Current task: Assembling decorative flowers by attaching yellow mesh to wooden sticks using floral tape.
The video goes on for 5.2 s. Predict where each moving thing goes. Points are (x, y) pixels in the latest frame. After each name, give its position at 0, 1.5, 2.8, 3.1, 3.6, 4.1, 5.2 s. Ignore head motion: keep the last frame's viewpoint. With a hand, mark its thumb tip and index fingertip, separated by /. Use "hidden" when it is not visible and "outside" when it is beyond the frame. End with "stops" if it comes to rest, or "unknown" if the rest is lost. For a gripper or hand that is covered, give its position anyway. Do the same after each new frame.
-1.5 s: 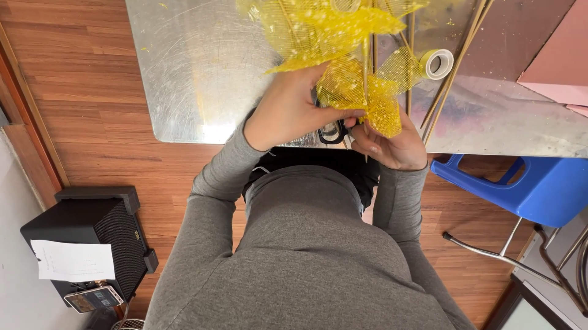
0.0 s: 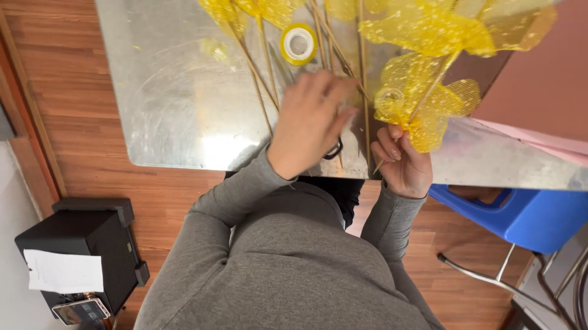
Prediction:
yellow mesh flower on a wooden stick: (436, 69) outside outside outside outside outside outside
large yellow tape roll: (299, 44) (294, 214) (352, 113) (357, 120) (404, 86) (359, 142) (390, 128)
left hand: (353, 107)/(357, 82) (181, 259)/(215, 223) (362, 96)/(321, 60) (351, 58)/(334, 86) (363, 123)/(328, 116) (363, 127)/(337, 109) (360, 177)/(340, 135)
right hand: (403, 133)/(406, 117) (369, 143)/(416, 97) outside outside outside (385, 43)/outside outside

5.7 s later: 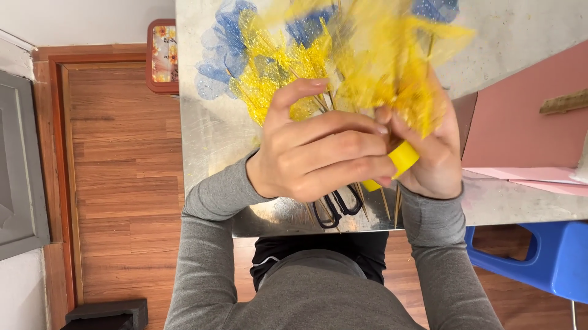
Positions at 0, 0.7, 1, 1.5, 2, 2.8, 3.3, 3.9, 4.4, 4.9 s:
yellow mesh flower on a wooden stick: (397, 64) (413, 39) (430, 46) (448, 67) (449, 80) (428, 53) (398, 57) (377, 63) stops
large yellow tape roll: (393, 165) (392, 139) hidden hidden hidden (332, 128) hidden hidden hidden hidden
left hand: (394, 165)/(385, 164) (286, 261)/(286, 250) (316, 117)/(331, 133) (385, 160)/(384, 160) (387, 160)/(382, 170) (382, 133)/(395, 129) (358, 120)/(344, 141) (328, 124)/(354, 168) (349, 111)/(372, 107) (369, 108)/(314, 111)
right hand: (392, 114)/(401, 68) (405, 95)/(411, 66) (412, 103)/(418, 72) (412, 126)/(412, 109) (424, 130)/(423, 92) (417, 108)/(425, 78) (392, 109)/(401, 84) (387, 113)/(381, 66) (386, 111)/(380, 66) (374, 127)/(381, 90)

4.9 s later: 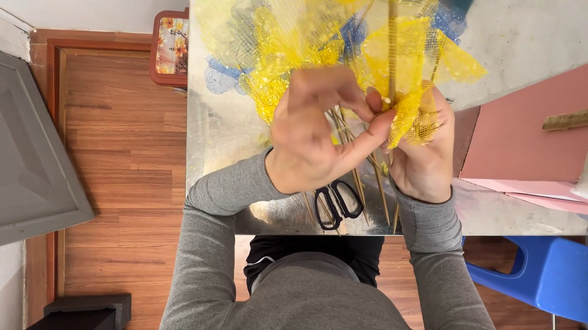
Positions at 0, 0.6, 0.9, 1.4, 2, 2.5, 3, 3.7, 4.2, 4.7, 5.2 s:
yellow mesh flower on a wooden stick: (395, 69) (463, 77) (454, 77) (445, 78) (427, 92) (428, 88) (432, 75) (421, 64) (430, 64) (422, 47) (428, 53)
large yellow tape roll: hidden (374, 144) (350, 136) (376, 125) (341, 125) (347, 133) (342, 126) (342, 117) (342, 111) hidden hidden
left hand: (388, 110)/(342, 109) (406, 127)/(409, 118) (408, 136)/(413, 102) (409, 132)/(409, 109) (405, 133)/(342, 132) (405, 140)/(392, 127) (396, 131)/(391, 114) (402, 109)/(409, 90) (400, 124)/(394, 96) (397, 101)/(382, 82) (389, 113)/(383, 85)
right hand: (389, 131)/(397, 95) (419, 130)/(430, 94) (414, 121)/(424, 86) (408, 125)/(411, 103) (417, 138)/(417, 97) (414, 148)/(418, 105) (405, 137)/(428, 81) (417, 112)/(440, 74) (419, 117)/(458, 69) (404, 122)/(420, 74) (395, 121)/(411, 82)

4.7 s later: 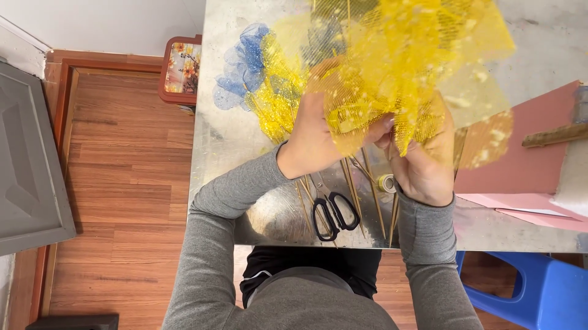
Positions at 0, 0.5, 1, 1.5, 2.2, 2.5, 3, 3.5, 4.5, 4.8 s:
yellow mesh flower on a wooden stick: (409, 69) (414, 74) (413, 73) (410, 73) (413, 72) (413, 73) (412, 78) (426, 90) (397, 76) (394, 80)
left hand: (388, 114)/(375, 97) (382, 124)/(376, 100) (382, 120)/(373, 86) (380, 122)/(362, 80) (390, 129)/(370, 93) (380, 127)/(377, 94) (379, 126)/(359, 74) (379, 120)/(382, 111) (385, 129)/(359, 122) (392, 128)/(385, 89)
right hand: (395, 133)/(408, 92) (388, 134)/(401, 100) (386, 128)/(394, 101) (388, 136)/(400, 109) (390, 132)/(396, 110) (394, 128)/(397, 103) (400, 121)/(400, 98) (406, 138)/(404, 109) (398, 128)/(404, 119) (403, 124)/(407, 118)

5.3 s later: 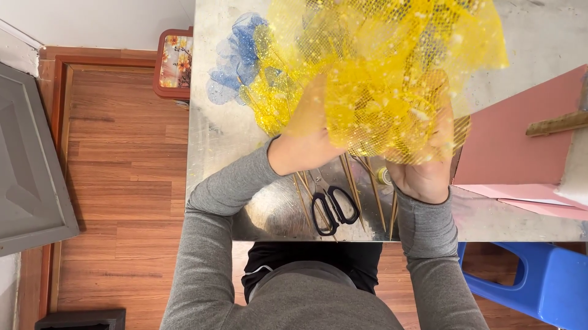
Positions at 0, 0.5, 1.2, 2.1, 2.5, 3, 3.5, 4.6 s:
yellow mesh flower on a wooden stick: (395, 78) (402, 78) (379, 70) (406, 67) (406, 70) (375, 63) (378, 76) (384, 71)
left hand: (378, 122)/(374, 77) (376, 128)/(371, 71) (387, 115)/(375, 73) (393, 131)/(375, 106) (382, 134)/(330, 121) (374, 118)/(355, 110) (365, 124)/(379, 93) (366, 114)/(382, 58)
right hand: (403, 133)/(428, 80) (386, 127)/(417, 72) (389, 114)/(428, 77) (390, 109)/(411, 107) (436, 92)/(445, 72) (375, 133)/(372, 115) (368, 139)/(370, 131) (362, 139)/(380, 135)

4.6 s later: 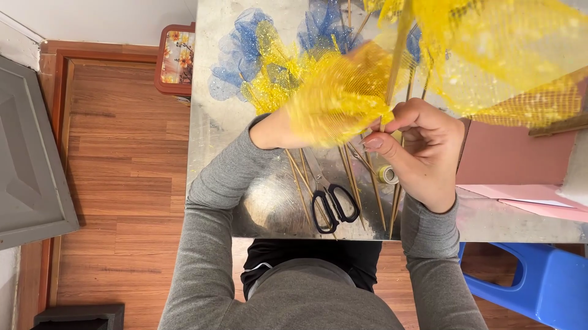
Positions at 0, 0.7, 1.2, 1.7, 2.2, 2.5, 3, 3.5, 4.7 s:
yellow mesh flower on a wooden stick: (390, 69) (401, 60) (397, 66) (404, 62) (382, 64) (395, 83) (399, 84) (385, 85) (395, 55)
large yellow tape roll: hidden (361, 129) (360, 127) (359, 126) hidden hidden hidden hidden (341, 93)
left hand: (371, 112)/(388, 55) (387, 111)/(379, 113) (379, 114)/(371, 125) (385, 111)/(377, 125) (381, 115)/(385, 99) (381, 109)/(369, 105) (380, 99)/(359, 100) (388, 97)/(369, 99) (390, 108)/(389, 76)
right hand: (367, 137)/(384, 133) (374, 127)/(392, 126) (366, 132)/(383, 133) (363, 130)/(370, 138) (397, 115)/(419, 105) (404, 110)/(412, 119) (406, 118)/(416, 105) (399, 110)/(414, 124) (387, 116)/(385, 105)

